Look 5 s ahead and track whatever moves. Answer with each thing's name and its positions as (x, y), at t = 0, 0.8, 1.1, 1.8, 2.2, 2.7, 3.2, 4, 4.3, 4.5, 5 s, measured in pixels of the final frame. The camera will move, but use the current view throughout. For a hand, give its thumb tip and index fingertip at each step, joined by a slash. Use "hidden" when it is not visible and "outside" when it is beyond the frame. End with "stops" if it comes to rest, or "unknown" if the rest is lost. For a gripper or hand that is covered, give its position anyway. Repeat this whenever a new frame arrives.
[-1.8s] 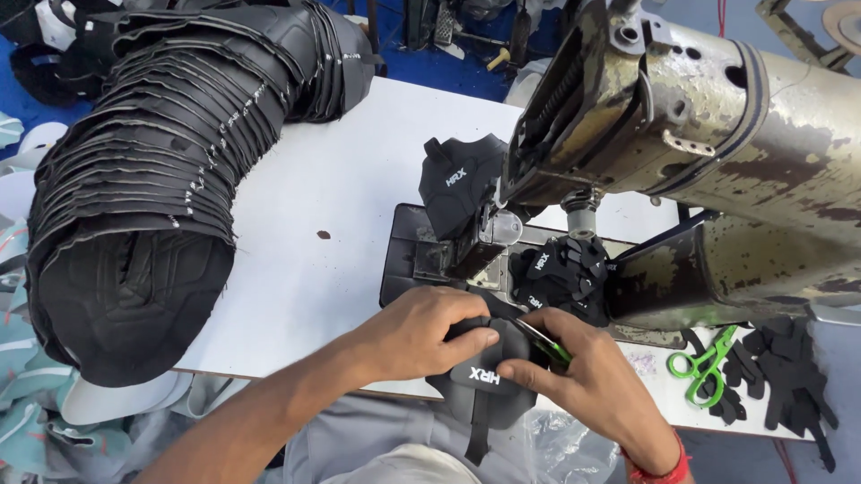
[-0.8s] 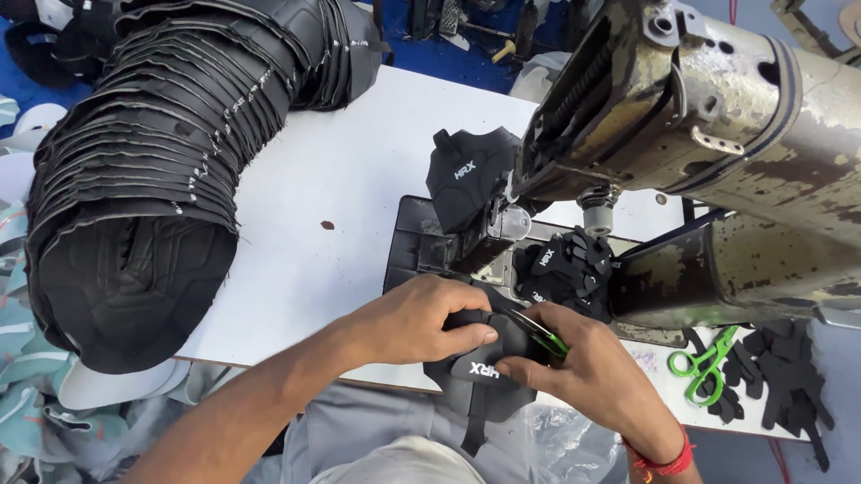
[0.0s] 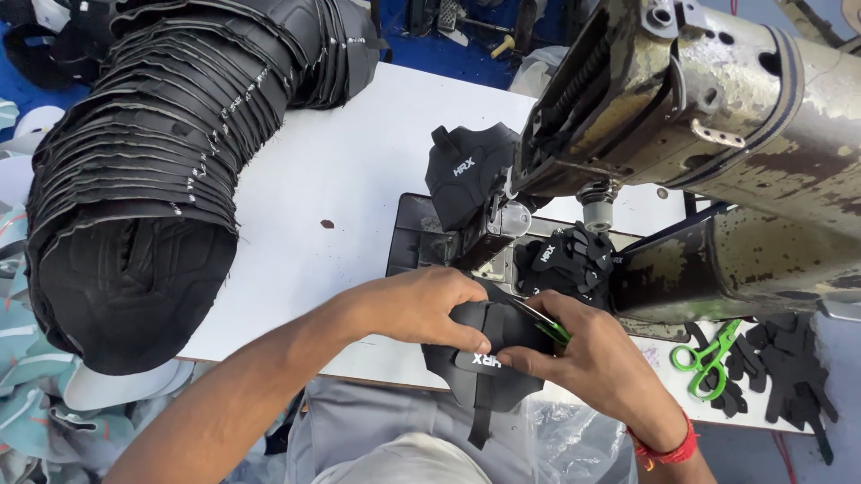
black shoe upper with HRX patch and strap: (484, 356) (474, 349) (470, 348) (473, 336) (475, 302) (477, 257) (476, 250) (483, 249) (482, 251) (486, 251) (493, 245)
green-handled thread snips: (545, 324) (540, 324) (537, 326) (542, 316) (544, 282) (542, 231) (546, 228) (558, 232) (548, 236) (553, 231) (560, 238)
left hand: (481, 352)/(459, 329) (469, 344)/(448, 327) (467, 342)/(444, 323) (470, 332)/(454, 313) (471, 296)/(451, 283) (474, 245)/(472, 242) (473, 236)/(475, 234) (457, 197)/(449, 165) (486, 260)/(469, 221) (493, 255)/(473, 218) (486, 239)/(472, 197)
right hand: (500, 357)/(524, 316) (494, 352)/(522, 316) (491, 354)/(518, 316) (498, 336)/(522, 304) (502, 301)/(529, 262) (504, 255)/(528, 220) (501, 249)/(516, 209) (512, 245)/(518, 237) (510, 252)/(520, 237) (518, 253)/(524, 234) (527, 238)/(527, 233)

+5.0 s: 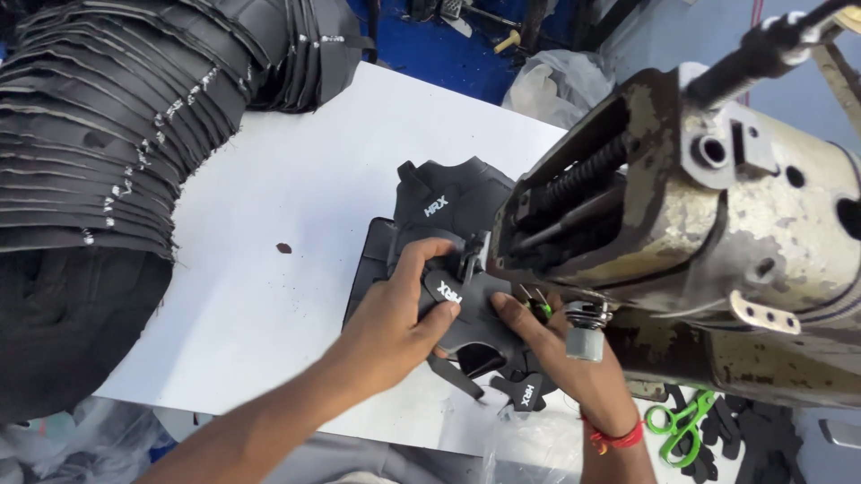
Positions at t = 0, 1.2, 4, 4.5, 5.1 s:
black shoe upper with HRX patch and strap: (464, 307) (459, 267) (459, 310) (443, 338) (442, 340)
black shoe upper with HRX patch and loop: (448, 204) (448, 204) (448, 204) (448, 204) (362, 181)
green-handled thread snips: (541, 304) hidden hidden hidden (488, 377)
left hand: (455, 306)/(446, 250) (454, 271)/(438, 225) (459, 274)/(445, 259) (409, 299)/(399, 299) (349, 255)/(318, 243)
right hand: (503, 303)/(506, 289) (521, 260)/(531, 223) unknown

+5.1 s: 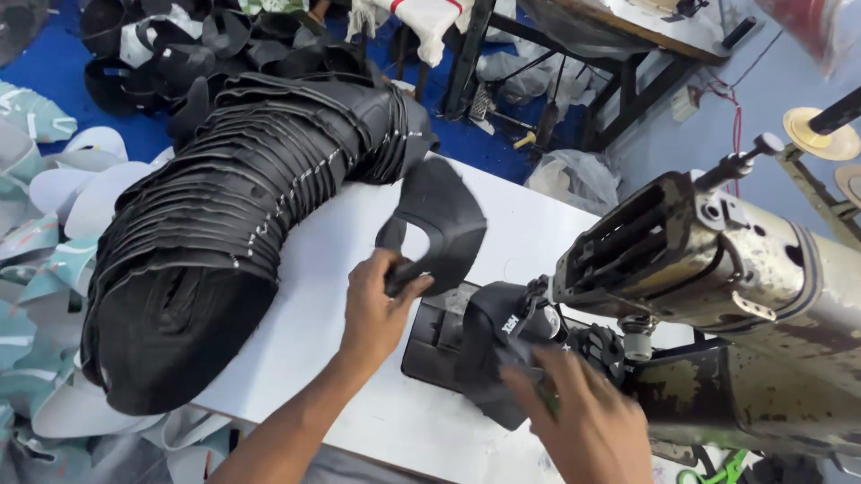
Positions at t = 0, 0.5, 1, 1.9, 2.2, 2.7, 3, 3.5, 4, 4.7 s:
black shoe upper with HRX patch and strap: (500, 347) (479, 380) (499, 359) (503, 347) (504, 347) (500, 345) stops
black shoe upper with HRX patch and loop: (436, 226) (458, 191) hidden hidden hidden hidden hidden hidden hidden hidden
green-handled thread snips: (538, 376) (562, 391) (581, 402) (575, 346) (562, 346) (556, 342) (559, 340) stops
left hand: (430, 278)/(405, 268) (426, 280)/(397, 259) (477, 363)/(490, 298) (497, 335)/(496, 321) (493, 335)/(496, 319) (496, 327)/(497, 319) (500, 319)/(498, 319) (495, 327)/(497, 317) (500, 330)/(497, 318) (492, 324)/(493, 312)
right hand: (509, 375)/(545, 354) (455, 318)/(490, 317) (553, 410)/(548, 391) (551, 339)/(535, 328) (525, 346)/(535, 351) (520, 338)/(535, 342) (519, 336)/(540, 352) (519, 334)/(537, 343) (526, 329)/(527, 329) (523, 331)/(533, 336)

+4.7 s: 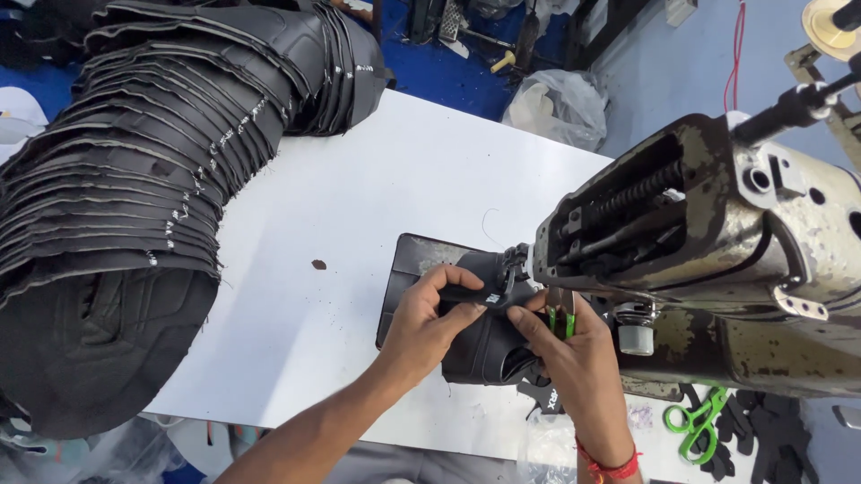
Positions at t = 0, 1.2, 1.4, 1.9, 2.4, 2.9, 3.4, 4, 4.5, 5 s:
black shoe upper with HRX patch and strap: (484, 323) (489, 322) (487, 320) (489, 318) (495, 321) (493, 321) (483, 315) (487, 307) (489, 300) (487, 282)
green-handled thread snips: (561, 316) (563, 320) (563, 316) (562, 316) (580, 318) (559, 314) (557, 312) (565, 314) (564, 306) (572, 297)
left hand: (480, 306)/(480, 290) (496, 308)/(487, 297) (493, 308)/(487, 293) (494, 307)/(486, 294) (496, 307)/(488, 296) (494, 307)/(483, 292) (480, 302)/(489, 298) (492, 301)/(492, 295) (492, 289)/(494, 277) (494, 277)/(495, 259)
right hand: (516, 312)/(527, 315) (532, 317)/(526, 303) (527, 315)/(522, 306) (532, 315)/(523, 306) (543, 313)/(544, 306) (515, 310)/(531, 296) (513, 307)/(530, 295) (527, 306)/(533, 285) (526, 293)/(530, 295) (532, 295)/(533, 282)

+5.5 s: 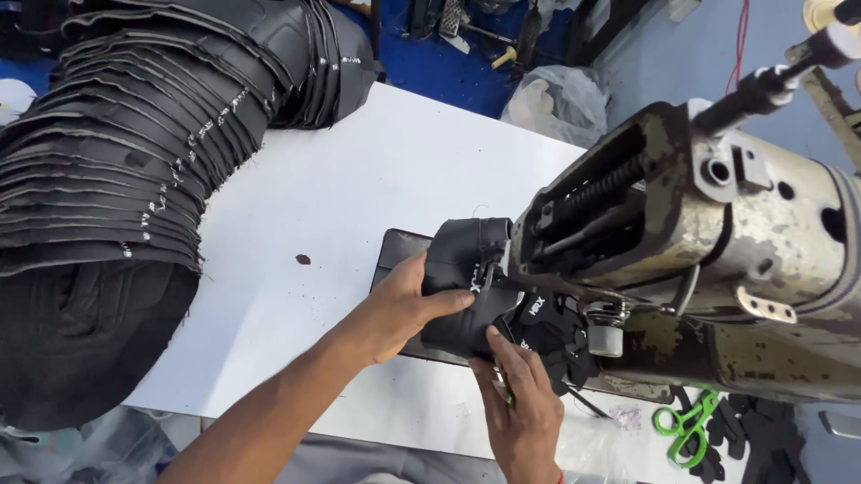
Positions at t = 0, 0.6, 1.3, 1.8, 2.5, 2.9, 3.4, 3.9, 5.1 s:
black shoe upper with HRX patch and strap: (467, 286) (471, 281) (464, 269) (465, 267) (454, 302) (450, 298) (456, 297) (460, 300) (459, 276)
green-handled thread snips: (502, 380) (495, 382) (516, 353) (529, 342) (507, 354) (503, 353) (500, 361) (512, 352) (521, 343)
left hand: (470, 300)/(474, 267) (476, 298)/(473, 262) (473, 284)/(466, 239) (458, 249)/(464, 248) (465, 290)/(464, 238) (472, 281)/(472, 264) (478, 281)/(481, 262) (468, 311)/(476, 266) (480, 262)/(508, 233)
right hand: (473, 364)/(494, 330) (474, 357)/(492, 322) (498, 331)/(509, 291) (504, 321)/(513, 287) (514, 350)/(508, 304) (507, 336)/(499, 298) (506, 338)/(501, 302) (519, 333)/(507, 296) (536, 327)/(525, 296)

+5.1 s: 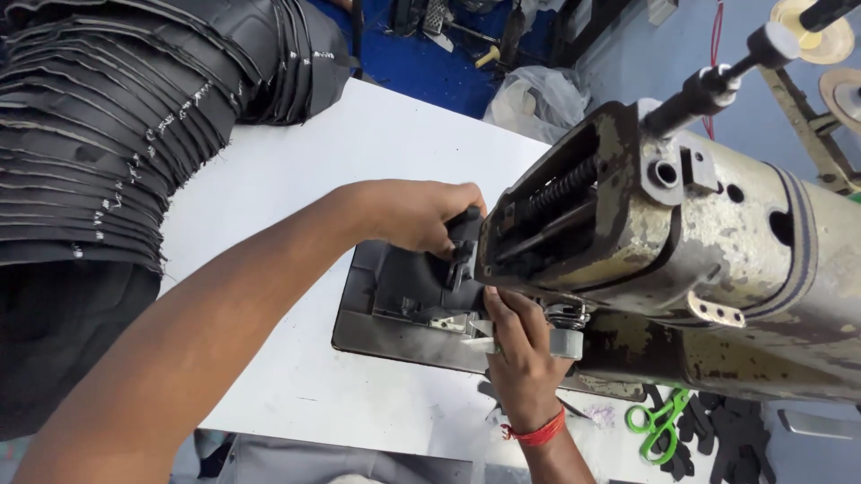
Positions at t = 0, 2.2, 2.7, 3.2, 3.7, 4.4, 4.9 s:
black shoe upper with HRX patch and strap: (430, 272) (449, 251) stops
plain black shoe upper: (56, 336) (56, 336) (56, 336) (56, 336) (58, 359) (110, 423) (363, 388)
green-handled thread snips: (487, 339) hidden hidden (633, 370) (588, 410) (571, 408) (560, 427)
right hand: (504, 322)/(491, 291) (596, 302)/(599, 288) (585, 279)/(593, 278) (609, 352)/(634, 326) (554, 399)/(581, 371) (530, 398)/(526, 386) (534, 420)/(532, 415)

